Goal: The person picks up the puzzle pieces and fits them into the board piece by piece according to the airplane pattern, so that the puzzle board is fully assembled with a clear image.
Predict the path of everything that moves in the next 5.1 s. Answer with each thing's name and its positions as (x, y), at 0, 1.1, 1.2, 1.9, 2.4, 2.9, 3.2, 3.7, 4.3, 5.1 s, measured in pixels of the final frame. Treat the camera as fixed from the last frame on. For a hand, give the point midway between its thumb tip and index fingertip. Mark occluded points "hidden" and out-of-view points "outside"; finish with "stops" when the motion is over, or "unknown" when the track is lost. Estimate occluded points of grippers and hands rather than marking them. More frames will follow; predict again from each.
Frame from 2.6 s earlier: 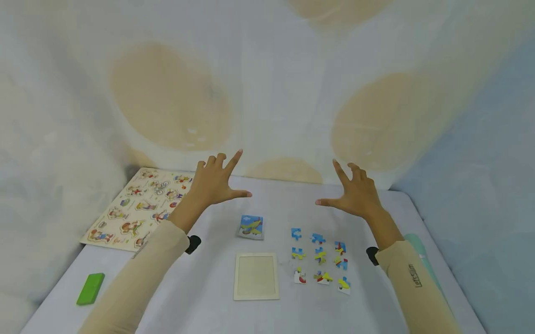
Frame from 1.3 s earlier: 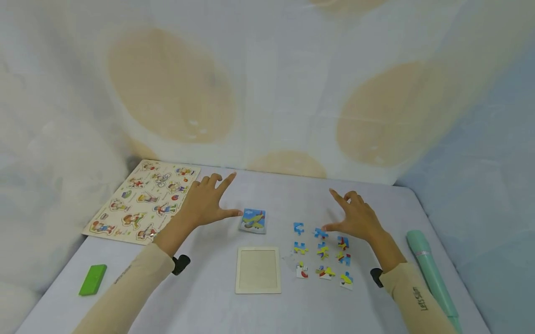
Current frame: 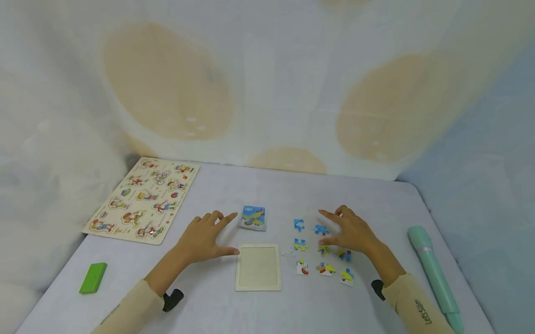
blue corner jigsaw piece with cloud: (298, 225) (298, 225) (298, 225) (298, 225) (298, 225) (298, 225) (299, 223) (299, 224) (301, 223) (284, 240)
left hand: (239, 233) (244, 263) stops
right hand: (321, 227) (318, 230) (318, 230) (310, 227) (307, 225) (301, 226) (300, 226) (300, 226) (302, 226) (285, 244)

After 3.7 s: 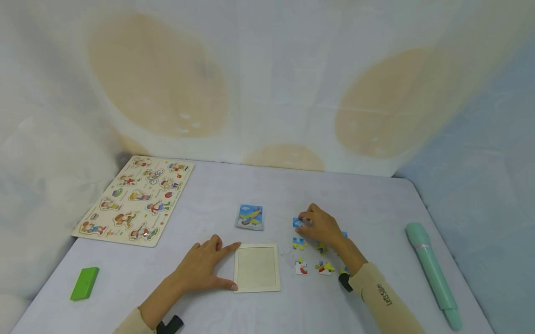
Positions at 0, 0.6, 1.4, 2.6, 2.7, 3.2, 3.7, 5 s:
blue corner jigsaw piece with cloud: (298, 223) (299, 222) (282, 240) (250, 254) (249, 254) (245, 254) stops
right hand: (298, 225) (300, 225) (283, 244) (251, 257) (250, 257) (246, 257) (247, 264) (252, 262)

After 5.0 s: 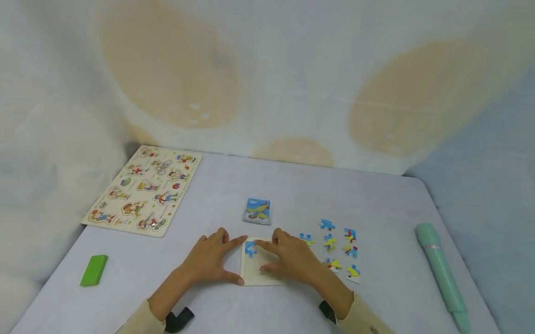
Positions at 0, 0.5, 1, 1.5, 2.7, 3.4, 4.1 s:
right hand: (259, 256) (279, 252) (309, 233) (331, 224) stops

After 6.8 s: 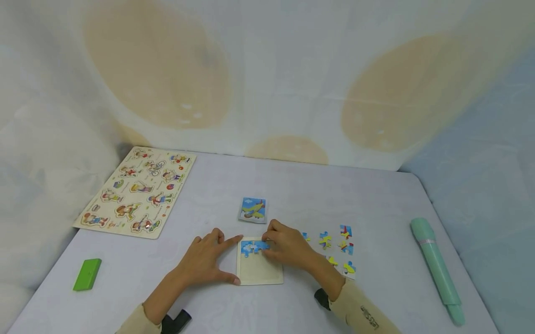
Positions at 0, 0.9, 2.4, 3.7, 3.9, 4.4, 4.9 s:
right hand: (263, 248) (260, 246) (264, 254) (332, 238) (341, 235) (349, 230) (347, 231)

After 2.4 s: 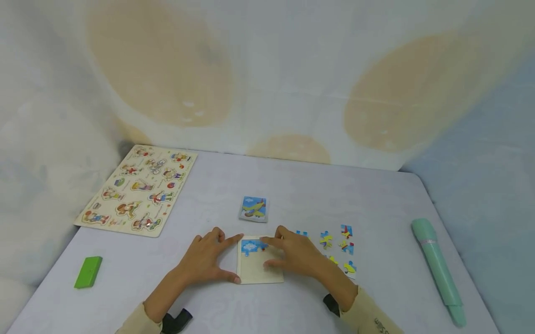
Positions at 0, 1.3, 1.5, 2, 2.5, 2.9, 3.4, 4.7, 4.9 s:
jigsaw piece with red and yellow airplane tail: (347, 231) (347, 231) (347, 231) (347, 231) (347, 230) (347, 230) (349, 232) (320, 235) (309, 236)
right hand: (264, 253) (332, 238) (342, 234) (349, 230) (348, 231) (348, 232) (349, 234) (313, 238) (309, 239)

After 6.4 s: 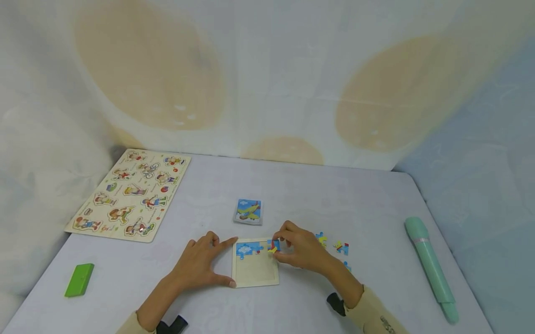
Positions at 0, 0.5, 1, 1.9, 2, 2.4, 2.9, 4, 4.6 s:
right hand: (274, 250) (268, 250) (267, 251) (268, 256) (268, 256) (267, 258) (267, 257) (297, 239) (301, 240)

